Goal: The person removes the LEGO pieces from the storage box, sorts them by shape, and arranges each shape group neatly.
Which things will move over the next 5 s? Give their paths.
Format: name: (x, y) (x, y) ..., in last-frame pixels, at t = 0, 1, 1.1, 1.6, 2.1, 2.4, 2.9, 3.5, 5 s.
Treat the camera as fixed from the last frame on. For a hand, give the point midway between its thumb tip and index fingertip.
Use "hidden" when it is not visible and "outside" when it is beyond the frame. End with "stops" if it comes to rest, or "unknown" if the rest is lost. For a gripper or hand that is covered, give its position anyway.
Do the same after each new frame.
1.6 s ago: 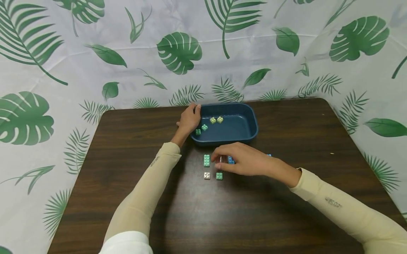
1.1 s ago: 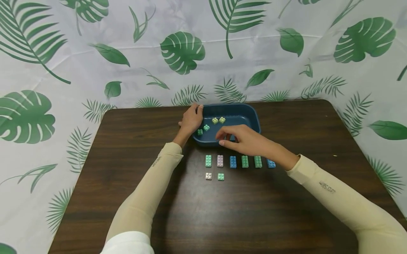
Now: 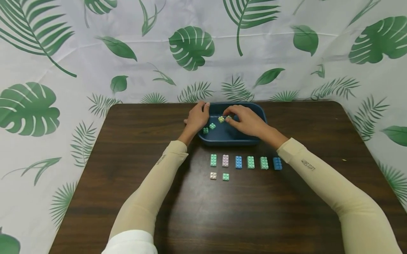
small square yellow LEGO brick: (228, 119) (228, 119) (229, 119) (229, 119) (229, 119) (230, 120) (230, 122) (234, 123) (243, 143)
right hand: (226, 118) (230, 119) (230, 119) (230, 120) (230, 121) (231, 121) (231, 123) (235, 124) (243, 145)

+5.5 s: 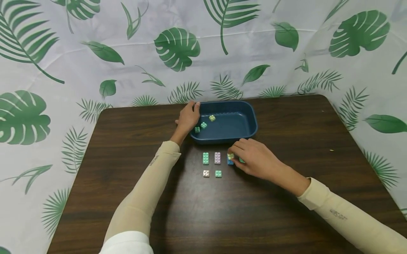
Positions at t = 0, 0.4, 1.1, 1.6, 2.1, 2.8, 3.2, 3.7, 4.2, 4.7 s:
small square yellow LEGO brick: (231, 156) (231, 167) (231, 173) stops
right hand: (232, 158) (231, 168) (232, 173) (233, 173) (233, 173) (234, 171) (230, 157) (224, 131) (219, 120) (211, 115)

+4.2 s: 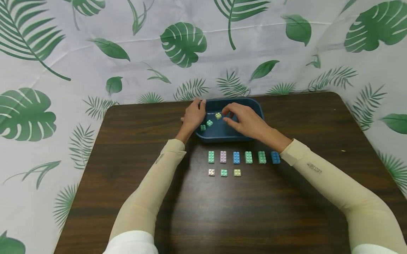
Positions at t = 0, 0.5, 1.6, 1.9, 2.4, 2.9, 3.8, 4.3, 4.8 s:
small square yellow LEGO brick: (218, 116) (217, 115) (217, 115) (218, 115) (219, 117) (223, 119) (226, 131) (232, 148) (241, 157)
right hand: (225, 118) (218, 113) (219, 115) (218, 115) (220, 116) (224, 118) (229, 133) (234, 148) (242, 157)

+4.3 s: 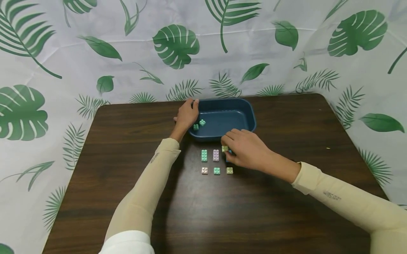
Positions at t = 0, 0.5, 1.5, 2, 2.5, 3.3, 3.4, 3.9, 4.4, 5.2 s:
small square yellow LEGO brick: (225, 148) (234, 157) (242, 168) stops
right hand: (227, 149) (235, 157) (245, 169) (244, 170) (235, 167) (217, 124) (215, 123) (207, 121) (203, 121) (205, 123)

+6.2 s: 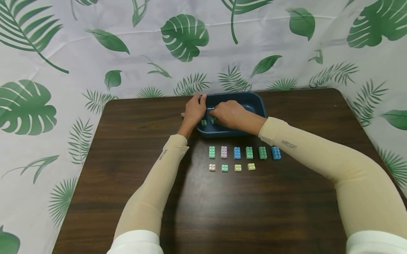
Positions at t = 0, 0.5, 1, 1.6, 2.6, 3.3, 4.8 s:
small square mint green LEGO brick: (214, 121) (219, 121) (227, 138) (255, 157) (266, 166) stops
right hand: (216, 121) (221, 122) (233, 140) (260, 160) (271, 169) (272, 163) (217, 125)

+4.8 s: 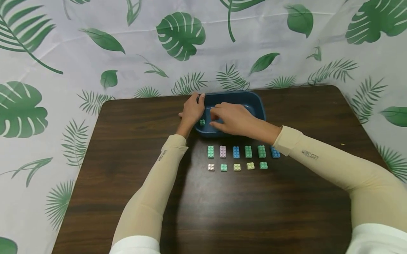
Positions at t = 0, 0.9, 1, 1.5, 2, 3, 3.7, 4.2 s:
small square mint green LEGO brick: (202, 122) (202, 122) (202, 122) (203, 122) (204, 122) (219, 118) (249, 127) (271, 148)
right hand: (215, 124) (209, 123) (207, 122) (206, 122) (208, 122) (223, 119) (254, 130) (275, 152)

